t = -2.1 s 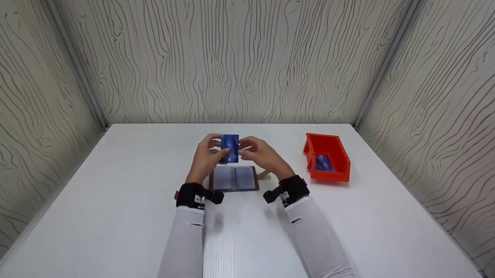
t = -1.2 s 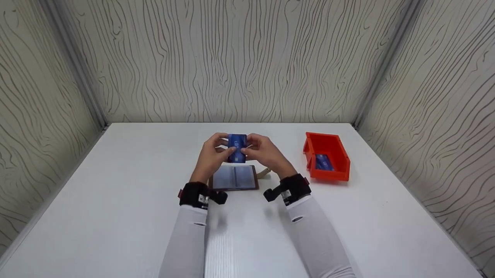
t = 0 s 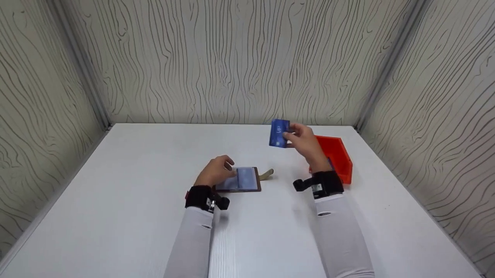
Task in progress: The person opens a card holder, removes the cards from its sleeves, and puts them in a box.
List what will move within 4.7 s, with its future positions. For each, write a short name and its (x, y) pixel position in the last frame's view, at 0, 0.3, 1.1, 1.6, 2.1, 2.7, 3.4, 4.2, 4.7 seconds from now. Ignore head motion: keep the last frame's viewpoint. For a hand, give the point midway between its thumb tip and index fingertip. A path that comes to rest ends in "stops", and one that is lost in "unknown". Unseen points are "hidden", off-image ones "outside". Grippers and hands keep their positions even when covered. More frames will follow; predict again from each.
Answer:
blue credit card: (279, 134) (327, 128) (323, 153) (322, 157) (323, 160) (323, 162) stops
right hand: (292, 137) (337, 132) (331, 157) (332, 160) (333, 161) (333, 160) (320, 137) (249, 182) (251, 191)

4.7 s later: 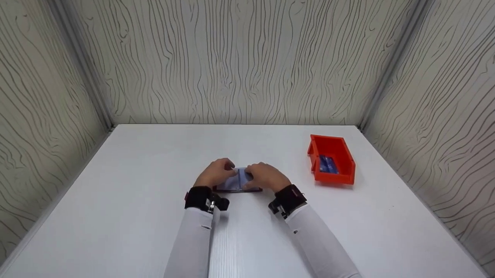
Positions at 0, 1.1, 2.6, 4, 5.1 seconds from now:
left hand: (241, 177) (242, 177) (229, 164) (240, 164) (239, 181)
right hand: (252, 191) (251, 182) (242, 177) (253, 174) (256, 186)

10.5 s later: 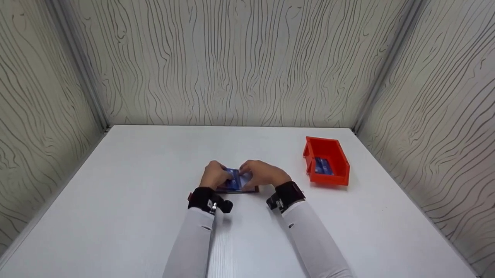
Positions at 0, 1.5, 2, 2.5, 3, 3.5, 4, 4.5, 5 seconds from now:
blue credit card: (233, 179) (223, 170) (229, 158) (236, 153) (239, 154) (248, 151) (287, 135) (320, 137) (322, 152)
left hand: (235, 181) (224, 170) (231, 157) (239, 153) (241, 154) (239, 155) (231, 159) stops
right hand: (247, 190) (246, 184) (246, 162) (246, 159) (247, 160) (257, 157) (298, 137) (328, 139) (330, 153)

